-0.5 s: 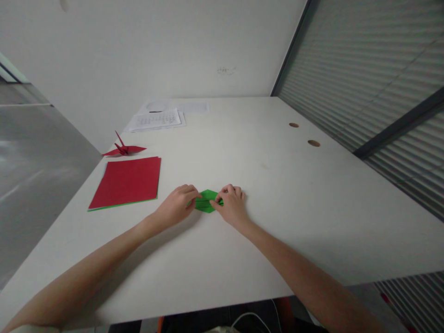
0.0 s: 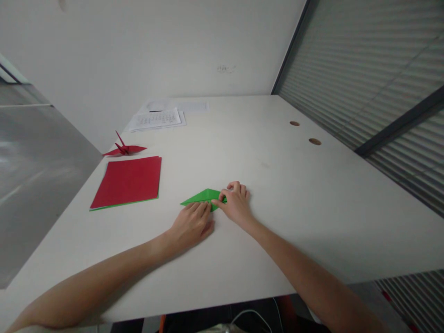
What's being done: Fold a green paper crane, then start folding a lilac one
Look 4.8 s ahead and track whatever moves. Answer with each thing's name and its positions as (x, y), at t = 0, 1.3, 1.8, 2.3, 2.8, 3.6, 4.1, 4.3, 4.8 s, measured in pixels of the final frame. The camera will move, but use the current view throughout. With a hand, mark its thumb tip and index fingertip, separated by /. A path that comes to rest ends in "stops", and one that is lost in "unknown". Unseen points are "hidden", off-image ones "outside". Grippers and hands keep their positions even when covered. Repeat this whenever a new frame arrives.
left hand: (212, 220)/(213, 209) (214, 220)/(209, 201) (214, 220)/(210, 201) (212, 214)/(209, 202) (208, 211)/(210, 210) (207, 208)/(207, 210) stops
right hand: (213, 197)/(220, 201) (218, 205)/(212, 199) (231, 201)/(226, 202) (227, 202)/(214, 201) (215, 211)/(214, 209) (213, 210)/(213, 211) (210, 208)/(212, 207) (212, 201)/(215, 204) (212, 201)/(218, 203)

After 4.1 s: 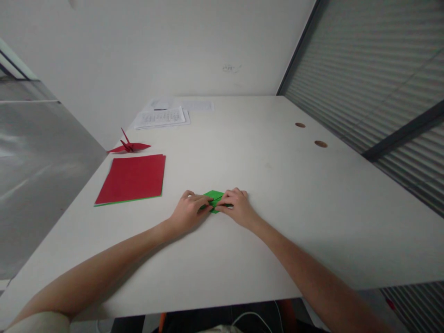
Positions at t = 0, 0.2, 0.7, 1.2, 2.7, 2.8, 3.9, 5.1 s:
left hand: (211, 206)/(209, 207) (211, 205)/(209, 208) (212, 205)/(208, 211) (212, 206)/(208, 210) (206, 210)/(205, 214) (206, 211)/(210, 212) (208, 223)/(214, 215) (216, 224)/(217, 215)
right hand: (214, 208)/(216, 207) (215, 201)/(218, 205) (216, 202)/(221, 204) (216, 199)/(222, 204) (216, 198)/(222, 204) (216, 199)/(222, 204) (215, 198)/(222, 204) (217, 198)/(226, 203)

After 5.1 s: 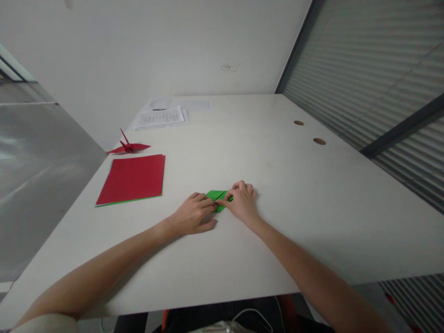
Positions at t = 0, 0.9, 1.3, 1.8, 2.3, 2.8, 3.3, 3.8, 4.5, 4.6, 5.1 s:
green folded origami paper: (216, 201) (216, 201) (216, 199) (217, 201) (217, 201) (216, 202) (215, 202) (215, 201) (221, 191) (221, 192) (216, 201)
left hand: (216, 222)/(217, 213) (215, 222)/(217, 211) (212, 220)/(215, 212) (205, 220)/(211, 214) (204, 219)/(210, 214) (205, 218)/(210, 215) (207, 218)/(211, 215) (210, 216)/(215, 207) (205, 207)/(216, 201) (211, 213)/(221, 202) (213, 221)/(210, 210)
right hand: (216, 196)/(226, 201) (228, 189)/(231, 195) (225, 209)/(214, 213) (233, 204)/(225, 206) (238, 201)/(231, 203) (230, 207)/(221, 210) (220, 213)/(213, 205) (217, 208)/(216, 206) (222, 195)/(224, 190) (219, 198)/(222, 187) (224, 205)/(219, 201)

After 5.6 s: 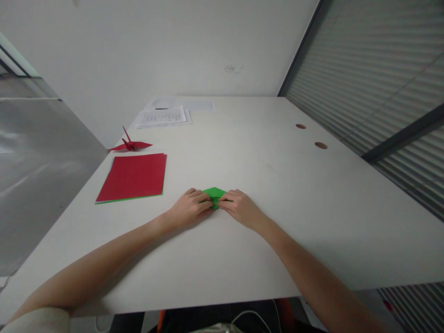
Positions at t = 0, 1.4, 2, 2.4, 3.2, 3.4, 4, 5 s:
left hand: (213, 210)/(212, 207) (210, 199)/(205, 205) (209, 200)/(205, 204) stops
right hand: (219, 206)/(218, 209) (217, 198)/(224, 202) (217, 197)/(223, 202) (215, 198)/(224, 203) (215, 197)/(224, 203) (216, 197)/(224, 202) (220, 194)/(224, 203) (217, 197)/(224, 202)

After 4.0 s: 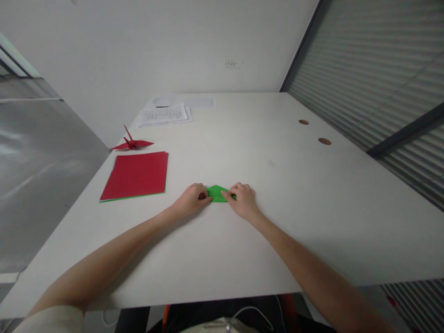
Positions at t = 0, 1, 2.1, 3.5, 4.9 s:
green folded origami paper: (216, 194) (217, 194) (215, 194) (225, 200) (218, 197)
left hand: (211, 199)/(204, 202) (210, 198)/(204, 201) (206, 209)/(203, 209) (219, 203)/(221, 199) (215, 206)/(215, 208)
right hand: (222, 192)/(227, 200) (219, 195)/(226, 200) (218, 195)/(226, 200) (235, 186)/(236, 180) (220, 208)/(222, 206)

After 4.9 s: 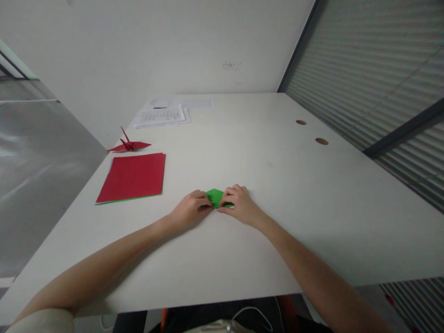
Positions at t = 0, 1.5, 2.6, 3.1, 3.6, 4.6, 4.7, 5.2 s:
left hand: (212, 207)/(213, 209) (210, 203)/(204, 207) (207, 203)/(197, 190) (216, 217)/(217, 200) (212, 211)/(215, 205) (210, 199)/(204, 204) (210, 199)/(204, 203) (210, 200)/(202, 201)
right hand: (217, 209)/(219, 208) (219, 202)/(228, 206) (222, 204)/(213, 202) (228, 204)/(215, 205) (218, 209)/(218, 208) (216, 199)/(222, 203) stops

